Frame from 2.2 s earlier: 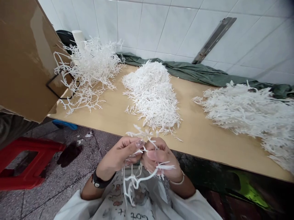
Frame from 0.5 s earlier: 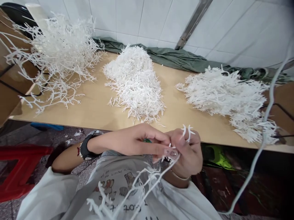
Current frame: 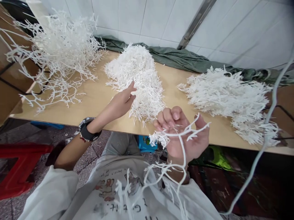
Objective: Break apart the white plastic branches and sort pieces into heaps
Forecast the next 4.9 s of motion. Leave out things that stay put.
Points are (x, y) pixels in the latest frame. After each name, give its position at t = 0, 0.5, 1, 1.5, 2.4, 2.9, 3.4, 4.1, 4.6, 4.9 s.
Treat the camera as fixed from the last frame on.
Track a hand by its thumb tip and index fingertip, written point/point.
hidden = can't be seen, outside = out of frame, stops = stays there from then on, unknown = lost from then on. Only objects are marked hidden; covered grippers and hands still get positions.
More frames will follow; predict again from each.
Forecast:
sparse white plastic branch: (163, 168) (145, 159) (129, 155) (113, 165) (148, 150) (135, 148) (138, 161) (149, 142) (150, 136) (154, 142)
left hand: (135, 96)/(140, 84) (156, 136)/(157, 133) (140, 131)/(137, 139) (112, 122)/(112, 135) (132, 134)/(127, 146) (131, 136)/(125, 152) unknown
right hand: (202, 111)/(179, 123) (178, 130)/(175, 120) (142, 135)/(143, 137) unknown

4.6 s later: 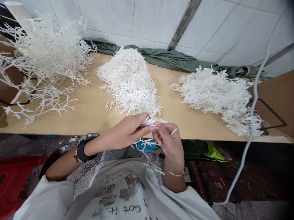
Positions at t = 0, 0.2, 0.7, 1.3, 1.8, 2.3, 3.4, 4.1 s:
sparse white plastic branch: (149, 142) (154, 148) (152, 166) (147, 143) (153, 138) (146, 144) (155, 136) (158, 137)
left hand: (155, 132)/(149, 133) (160, 149)/(139, 158) (136, 129)/(125, 150) (132, 96)/(136, 89) (159, 131)/(154, 133) (152, 127)/(140, 141) (159, 129)/(158, 128) (139, 108)/(139, 113)
right hand: (156, 123)/(156, 140) (160, 143)/(161, 159) (164, 142)/(161, 162) (171, 124)/(163, 141) (162, 123)/(159, 140) (157, 133)/(160, 150) (167, 121)/(163, 139) (186, 127)/(176, 147)

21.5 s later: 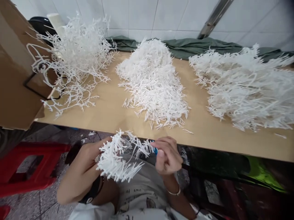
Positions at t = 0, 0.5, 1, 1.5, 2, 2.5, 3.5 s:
bushy white plastic branch: (120, 156) (126, 142) (140, 144) (140, 154) (141, 150) (133, 158) (138, 165)
left hand: (113, 159)/(116, 159) (114, 145)/(121, 125) (128, 146)/(136, 119) (138, 146)/(138, 137) (149, 145)/(150, 145) (140, 141)/(144, 141) (147, 153)/(143, 161)
right hand: (160, 150)/(153, 148) (129, 155)/(125, 155) (147, 142)/(144, 144) (151, 138)/(157, 157) (155, 131)/(150, 133) (175, 110)/(183, 98) (148, 148)/(155, 159)

